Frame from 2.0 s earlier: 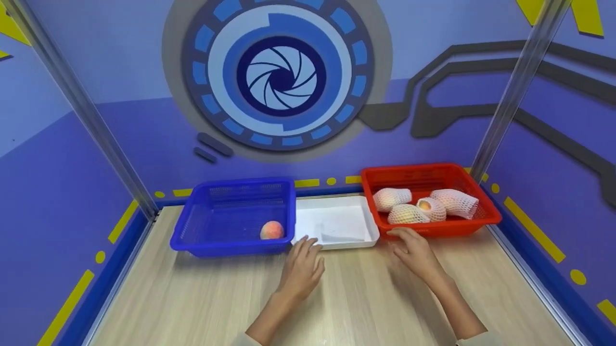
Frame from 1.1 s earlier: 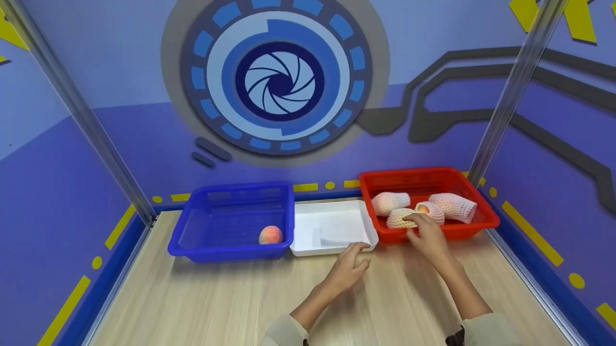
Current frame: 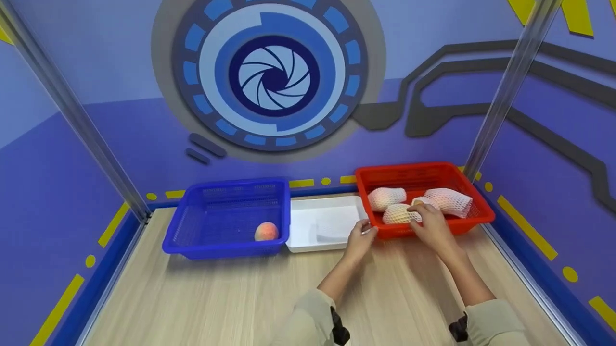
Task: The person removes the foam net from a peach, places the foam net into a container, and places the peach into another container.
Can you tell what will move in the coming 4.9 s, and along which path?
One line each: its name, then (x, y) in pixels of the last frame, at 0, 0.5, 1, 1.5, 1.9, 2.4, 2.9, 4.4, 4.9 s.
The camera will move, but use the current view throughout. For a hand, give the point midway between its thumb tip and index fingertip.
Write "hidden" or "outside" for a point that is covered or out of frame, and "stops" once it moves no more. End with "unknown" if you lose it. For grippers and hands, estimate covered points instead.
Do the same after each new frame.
yellow-pink peach: (398, 214) (398, 214) (398, 214) (398, 214) (397, 214) (392, 212) (390, 213) (398, 194) (403, 201)
white foam net: (399, 214) (399, 214) (399, 214) (399, 214) (399, 214) (391, 212) (389, 213) (398, 194) (403, 201)
right hand: (412, 218) (412, 219) (412, 221) (407, 213) (405, 212) (395, 215) (395, 213) (398, 198) (402, 204)

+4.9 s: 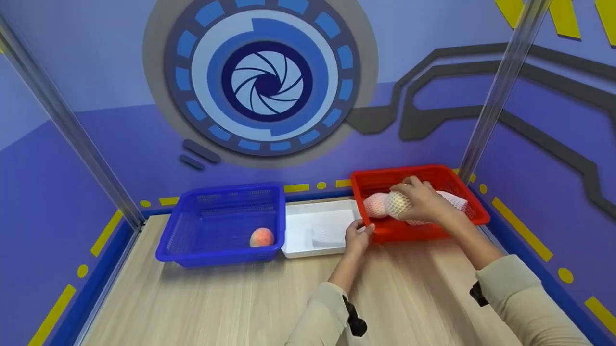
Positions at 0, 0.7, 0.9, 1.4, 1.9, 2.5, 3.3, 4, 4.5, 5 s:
yellow-pink peach: (398, 205) (392, 230) (386, 237) (367, 253) (353, 260) (343, 266) (337, 277) (333, 280) (332, 280) (326, 276)
white foam net: (398, 205) (392, 230) (386, 237) (367, 252) (353, 259) (343, 265) (337, 276) (333, 279) (332, 279) (326, 273)
left hand: (375, 227) (372, 228) (366, 233) (342, 249) (312, 258) (293, 265) (285, 258) (287, 247) stops
right hand: (397, 207) (391, 232) (387, 239) (368, 255) (355, 261) (344, 267) (339, 278) (336, 281) (334, 280) (327, 269)

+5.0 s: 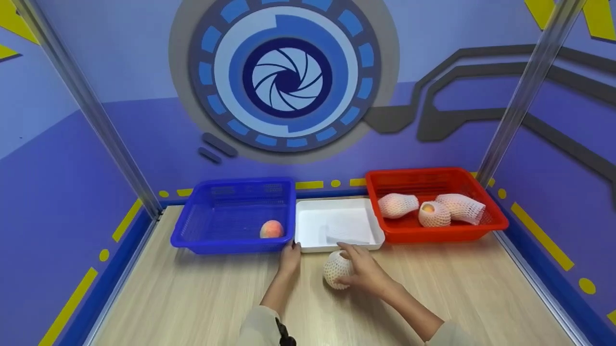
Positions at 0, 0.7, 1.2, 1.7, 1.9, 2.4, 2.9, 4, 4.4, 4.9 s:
yellow-pink peach: (338, 273) (334, 275) (331, 277) (331, 277) (331, 277) (330, 276) (329, 272) (322, 262) stops
white foam net: (338, 270) (333, 272) (331, 271) (330, 270) (330, 270) (329, 270) (328, 262) (336, 244) (339, 228) (337, 218)
right hand: (340, 267) (335, 270) (335, 258) (331, 260) (331, 262) (335, 261) (331, 260) (353, 238) (358, 224) (357, 214)

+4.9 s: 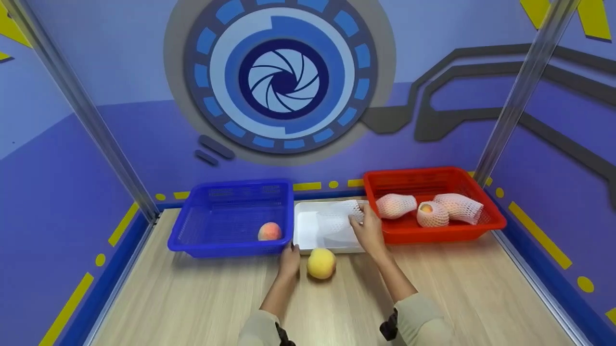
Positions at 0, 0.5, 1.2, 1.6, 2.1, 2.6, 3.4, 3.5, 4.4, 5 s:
white foam net: (335, 219) (320, 222) (311, 222) stops
left hand: (298, 245) (298, 244) (298, 244) (297, 244) (298, 244) (298, 245) (290, 258) (282, 262) (165, 246) (177, 246)
right hand: (356, 216) (336, 211) (323, 211) (323, 212) (322, 215) (323, 236) (324, 263) (324, 264) stops

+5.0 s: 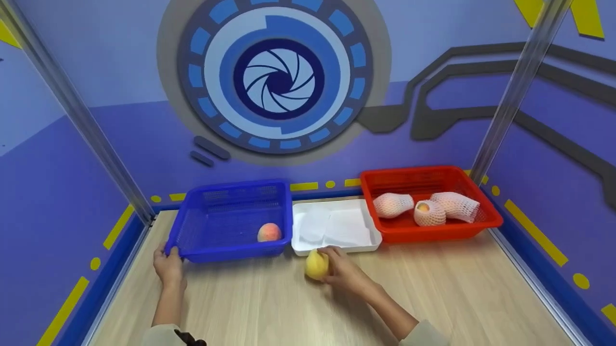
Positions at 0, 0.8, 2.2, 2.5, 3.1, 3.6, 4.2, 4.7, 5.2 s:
yellow-pink peach: (318, 265) (316, 264) (305, 233) (296, 229) (276, 208) (271, 187) (257, 198) (249, 221) (245, 234)
right hand: (324, 268) (319, 268) (308, 235) (299, 231) (279, 209) (275, 188) (261, 200) (254, 223) (248, 236)

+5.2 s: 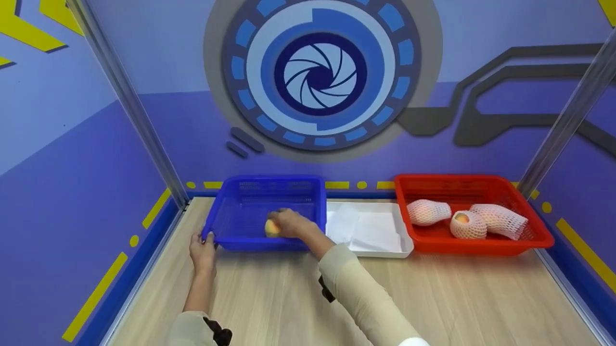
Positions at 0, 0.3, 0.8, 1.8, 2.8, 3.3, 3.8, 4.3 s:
left hand: (211, 234) (211, 234) (210, 233) (210, 233) (261, 236) (273, 241) (283, 240) (296, 246)
right hand: (276, 230) (281, 231) (282, 230) (351, 226) (386, 241) (396, 245) (405, 239) (417, 237)

